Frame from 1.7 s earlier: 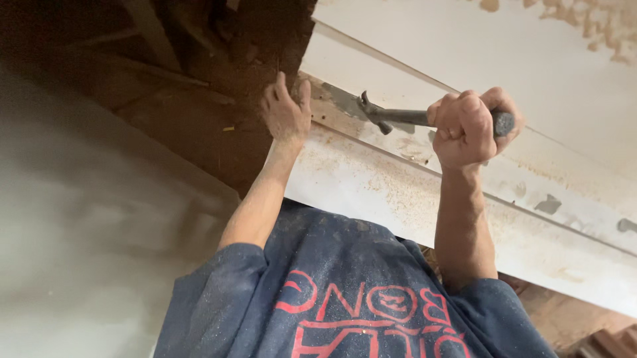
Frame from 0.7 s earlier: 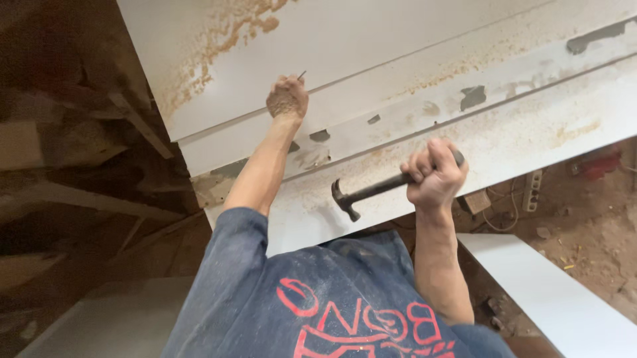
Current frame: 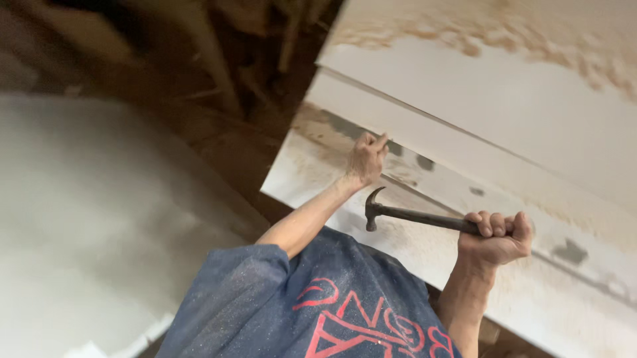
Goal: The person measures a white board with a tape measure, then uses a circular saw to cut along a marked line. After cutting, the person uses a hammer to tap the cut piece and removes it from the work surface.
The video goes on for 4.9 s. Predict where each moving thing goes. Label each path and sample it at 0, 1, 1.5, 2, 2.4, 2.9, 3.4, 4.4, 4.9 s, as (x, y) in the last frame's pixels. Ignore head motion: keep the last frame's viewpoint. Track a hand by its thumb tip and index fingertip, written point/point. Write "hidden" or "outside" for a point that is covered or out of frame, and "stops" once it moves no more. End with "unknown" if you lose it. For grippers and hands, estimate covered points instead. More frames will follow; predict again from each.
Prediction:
claw hammer: (438, 221) (196, 110) (187, 97) (214, 117) (259, 116) (390, 232) (395, 236) (390, 278) outside
long gray strip with peeling white coating: (518, 225) (518, 225) (518, 225) (518, 225) (518, 225) (538, 224) (577, 226) (487, 195) (499, 180)
left hand: (386, 148)/(389, 140) (225, 90)/(230, 82) (193, 73)/(203, 75) (230, 103)/(233, 111) (286, 148)/(288, 144) (329, 161)/(354, 114) (331, 136)/(356, 89) (333, 159)/(354, 117) (390, 347)/(408, 332)
right hand: (527, 215)/(512, 234) (224, 74)/(220, 67) outside (246, 42)/(257, 38) (270, 151)/(299, 133) (354, 244)/(352, 246) (354, 230)/(352, 233) (351, 264)/(350, 268) outside

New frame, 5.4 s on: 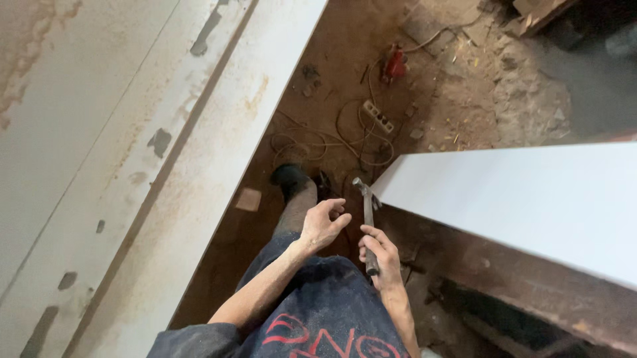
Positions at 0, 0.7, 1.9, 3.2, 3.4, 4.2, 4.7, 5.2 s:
claw hammer: (368, 224) outside outside outside outside outside outside outside
left hand: (348, 216)/(342, 199) outside outside outside outside outside outside outside
right hand: (367, 238)/(362, 227) outside outside outside outside outside outside outside

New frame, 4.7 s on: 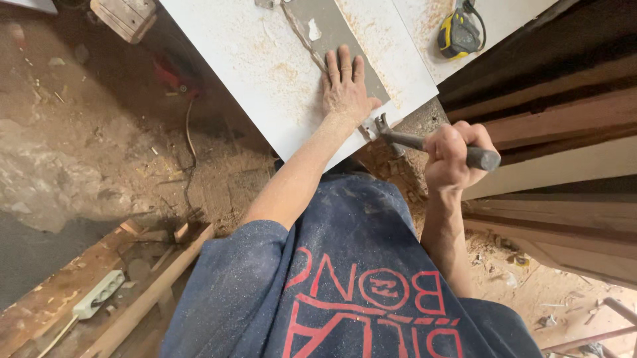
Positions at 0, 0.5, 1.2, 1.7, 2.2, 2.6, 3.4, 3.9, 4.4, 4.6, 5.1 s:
claw hammer: (426, 145) (452, 128) (435, 129) (435, 124) (437, 114) (440, 120) (440, 120) (440, 120) (440, 120) hidden hidden
long gray strip with peeling white coating: (328, 35) (328, 35) (338, 30) (326, 11) outside outside outside outside outside outside outside
left hand: (379, 104)/(356, 56) (375, 103)/(355, 58) (392, 91)/(341, 51) (395, 87)/(342, 47) (392, 85)/(340, 47) (392, 84)/(336, 44) (277, 114)/(272, 90) (133, 202)/(115, 171) (99, 246)/(86, 218) (85, 254)/(65, 232) outside
right hand: (450, 127)/(446, 147) (491, 86)/(484, 109) (471, 65)/(474, 85) (487, 104)/(479, 113) (461, 104)/(477, 117) (398, 108)/(387, 99) (323, 170)/(311, 157) outside/(94, 8) outside outside outside

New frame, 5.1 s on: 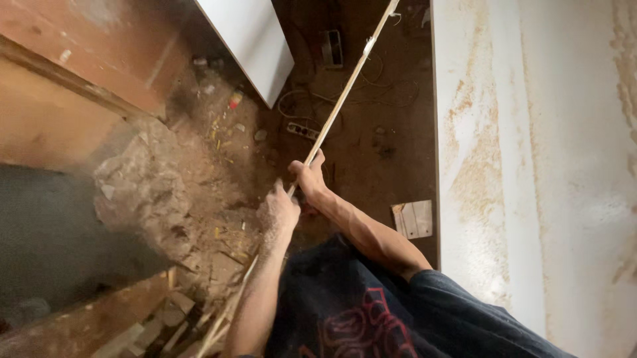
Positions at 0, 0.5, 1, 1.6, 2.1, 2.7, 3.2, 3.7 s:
long gray strip with peeling white coating: (320, 139) (356, 67) outside outside outside outside (37, 10) (115, 40)
left hand: (297, 197)/(282, 182) (291, 207)/(281, 205) (288, 176)/(267, 166) (272, 180)/(248, 178) (238, 223)/(219, 227) (243, 181)/(226, 183) (211, 162)/(200, 156) (233, 155)/(229, 146)
right hand: (291, 163)/(318, 146) (362, 28)/(361, 37) (301, 39)/(326, 9) (123, 53)/outside (127, 96)/(126, 44) (86, 64)/(91, 4) (101, 76)/(108, 22) (149, 80)/(178, 47)

